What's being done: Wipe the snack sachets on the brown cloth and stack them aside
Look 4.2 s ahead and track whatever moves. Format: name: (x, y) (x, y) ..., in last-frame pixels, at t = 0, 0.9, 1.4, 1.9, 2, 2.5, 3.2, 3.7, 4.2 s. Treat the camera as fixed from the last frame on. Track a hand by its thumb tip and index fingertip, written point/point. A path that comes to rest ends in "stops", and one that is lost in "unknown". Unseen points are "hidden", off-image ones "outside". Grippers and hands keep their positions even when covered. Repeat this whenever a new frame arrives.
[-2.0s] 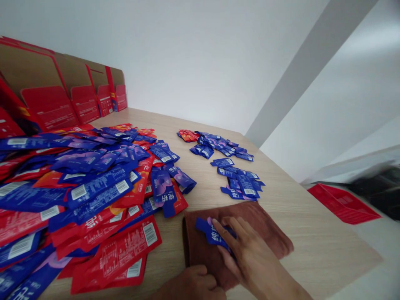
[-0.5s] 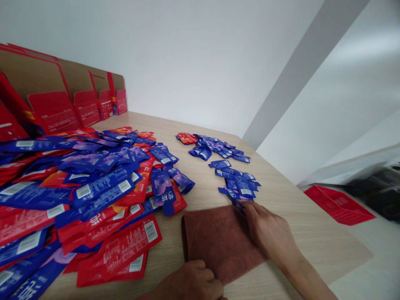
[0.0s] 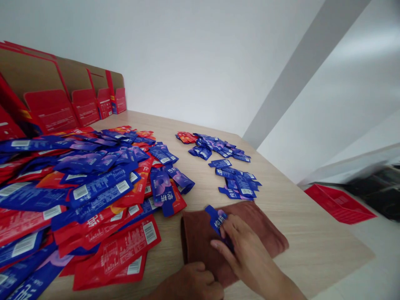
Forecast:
blue snack sachet: (219, 223) (236, 214) (167, 168) (157, 180) stops
blue snack sachet: hidden hidden hidden hidden hidden (240, 185) (208, 226) (236, 211) (234, 231)
left hand: outside/(208, 299) outside outside/(209, 295) (215, 299)/(207, 297) outside/(206, 297) outside/(204, 299) outside/(207, 296) outside/(208, 297) (226, 298)/(208, 296)
right hand: (217, 233)/(219, 237) (238, 204)/(248, 222) (171, 164)/(174, 172) (222, 167)/(225, 165) (234, 174)/(241, 170) (240, 185)/(246, 171) (208, 251)/(194, 225) (229, 220)/(230, 199) (243, 219)/(230, 204)

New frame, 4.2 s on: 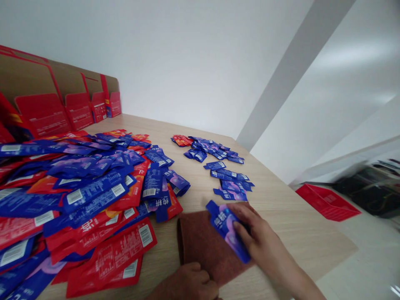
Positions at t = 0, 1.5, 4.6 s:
blue snack sachet: (229, 231) (212, 232) (151, 189)
left hand: (222, 298)/(204, 297) (214, 296)/(200, 298) (212, 296)/(200, 298)
right hand: (236, 219)/(224, 205) (211, 242)/(204, 217) (200, 248)/(186, 232)

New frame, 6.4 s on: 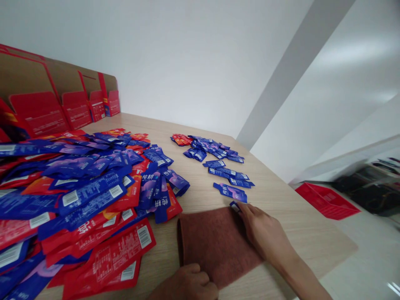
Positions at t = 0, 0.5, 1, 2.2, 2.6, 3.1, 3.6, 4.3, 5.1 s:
blue snack sachet: (238, 209) (209, 239) (232, 214) (210, 247) (216, 223) (177, 185) (141, 176) stops
blue snack sachet: (231, 193) (231, 193) (231, 193) (231, 193) (231, 193) (231, 193) (231, 193) (232, 181) (216, 212)
left hand: outside/(203, 299) outside/(203, 297) outside (214, 299)/(202, 299) outside outside outside outside/(201, 299) outside
right hand: (244, 213)/(234, 206) (202, 252)/(193, 226) (240, 218)/(225, 204) (210, 266)/(197, 234) (229, 231)/(212, 216) (179, 177)/(182, 184) (171, 186)/(170, 181) (236, 186)/(233, 181) (212, 216)/(216, 204)

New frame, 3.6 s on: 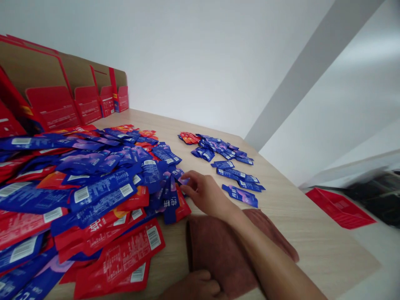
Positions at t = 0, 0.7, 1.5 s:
blue snack sachet: (241, 195) (243, 184) (226, 215)
right hand: (181, 186)/(180, 181) (247, 189)/(243, 183) (223, 220)/(227, 207)

